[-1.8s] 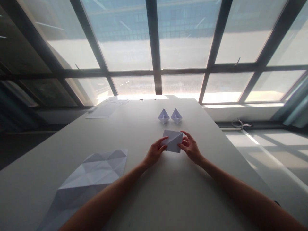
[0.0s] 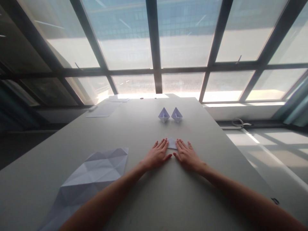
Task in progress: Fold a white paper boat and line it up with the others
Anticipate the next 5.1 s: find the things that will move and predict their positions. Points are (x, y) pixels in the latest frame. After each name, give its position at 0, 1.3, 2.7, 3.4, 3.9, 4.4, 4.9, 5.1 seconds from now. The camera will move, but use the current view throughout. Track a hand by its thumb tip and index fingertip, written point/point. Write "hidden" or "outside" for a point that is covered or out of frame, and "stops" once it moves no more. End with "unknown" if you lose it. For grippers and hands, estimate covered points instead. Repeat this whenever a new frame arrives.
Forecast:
left hand: (172, 155)/(171, 142) (171, 153)/(171, 142) (169, 152)/(172, 143) (170, 151)/(171, 145) (171, 149)/(170, 148) (168, 145)/(172, 141) (169, 145)/(169, 144) (170, 148)/(167, 142)
right hand: (174, 153)/(175, 142) (177, 150)/(173, 147) (178, 149)/(174, 147) (176, 150)/(172, 148) (176, 150)/(173, 147) (177, 146)/(174, 140) (173, 154)/(169, 150) (174, 152)/(171, 148)

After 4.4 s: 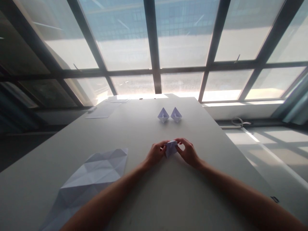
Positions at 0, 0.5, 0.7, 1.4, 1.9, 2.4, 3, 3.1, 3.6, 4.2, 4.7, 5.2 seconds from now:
white folded paper boat: (171, 148) (169, 148) (169, 147) (173, 145) (171, 149) (173, 159) (173, 161) (173, 161) (172, 156) (168, 142) (168, 140) (168, 150)
left hand: (167, 145)/(172, 141) (168, 145)/(168, 144) (169, 148)/(167, 143) (173, 152)/(172, 145) (173, 150)/(171, 154) (175, 153)/(168, 159) (174, 150)/(170, 157) (173, 149)/(170, 157) (171, 146)/(167, 155) (155, 135)/(158, 137) (160, 137)/(159, 134) (170, 147)/(169, 140)
right hand: (176, 146)/(174, 140) (172, 154)/(168, 150) (173, 152)/(170, 148) (174, 146)/(175, 145) (173, 147)/(173, 153) (174, 147)/(177, 155) (173, 149)/(177, 154) (173, 149)/(178, 154) (174, 146)/(179, 153) (182, 137)/(181, 141) (182, 138)/(182, 140) (171, 152)/(177, 158)

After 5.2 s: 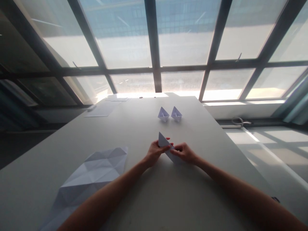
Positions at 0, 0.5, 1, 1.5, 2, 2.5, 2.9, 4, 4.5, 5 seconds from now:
white folded paper boat: (168, 150) (172, 154) (174, 161) (171, 155) (172, 152) (173, 148) (178, 142) (174, 164) stops
left hand: (170, 146)/(169, 139) (171, 147)/(172, 148) (162, 137)/(163, 139) (170, 146)/(172, 148) (173, 149)/(173, 153) (174, 150)/(175, 151) (175, 153)/(174, 157) (166, 140)/(167, 143) (172, 148)/(172, 151) (162, 137)/(163, 139)
right hand: (171, 151)/(177, 157) (172, 150)/(178, 158) (173, 158)/(183, 160) (171, 152)/(179, 158) (173, 148)/(177, 155) (175, 144)/(178, 152) (181, 138)/(184, 146) (174, 158)/(182, 161) (172, 156)/(180, 160) (173, 160)/(181, 162)

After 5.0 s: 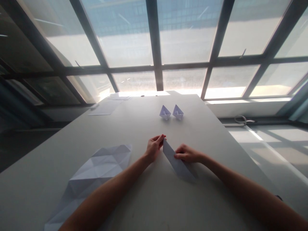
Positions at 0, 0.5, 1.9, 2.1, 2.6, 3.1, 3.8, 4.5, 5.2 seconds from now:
white folded paper boat: (175, 161) (176, 145) (178, 143) (176, 146) (173, 144) (172, 148) (175, 147) stops
left hand: (164, 135)/(165, 137) (178, 149)/(176, 154) (172, 141)/(171, 136) (176, 146)/(176, 139) (171, 145)/(173, 134) (173, 146)/(174, 147) (174, 146)/(176, 142) (170, 147)/(174, 146) (161, 136)/(164, 133)
right hand: (175, 157)/(182, 160) (178, 141)/(181, 150) (180, 138)/(182, 147) (176, 141)/(179, 150) (177, 139)/(177, 149) (177, 146)/(178, 146) (180, 145)/(179, 140) (178, 146)/(176, 139) (184, 137)/(184, 140)

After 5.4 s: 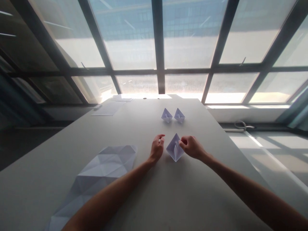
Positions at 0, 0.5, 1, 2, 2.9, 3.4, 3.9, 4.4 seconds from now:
white folded paper boat: (176, 148) (175, 149) (191, 133) (192, 117) stops
creased white paper sheet: (99, 178) (99, 178) (99, 178) (99, 178) (99, 178) (137, 176) (176, 163) (178, 164)
left hand: (163, 139)/(165, 136) (163, 140)/(165, 136) (163, 141)/(165, 136) (164, 144)/(165, 138) (156, 139)/(160, 138) (143, 176)/(147, 157) (176, 153)/(172, 139) (170, 150)/(171, 140)
right hand: (180, 142)/(183, 147) (177, 146)/(180, 150) (191, 130)/(196, 133) (191, 114)/(194, 116) (185, 123)/(190, 128) (173, 140)/(175, 144) (179, 147)/(179, 139) (183, 145)/(185, 137)

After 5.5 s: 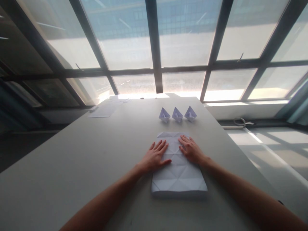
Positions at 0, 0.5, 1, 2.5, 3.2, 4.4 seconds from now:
creased white paper sheet: (177, 162) (176, 163) (175, 162) (173, 142) (172, 152) (171, 156)
left hand: (171, 161)/(169, 144) (171, 163)/(170, 144) (171, 161)/(169, 144) (162, 141)/(154, 132) (172, 159)/(172, 144) (172, 157)/(167, 142)
right hand: (180, 147)/(178, 139) (182, 146)/(178, 139) (178, 152)/(176, 142) (185, 138)/(185, 137) (182, 146)/(183, 132) unknown

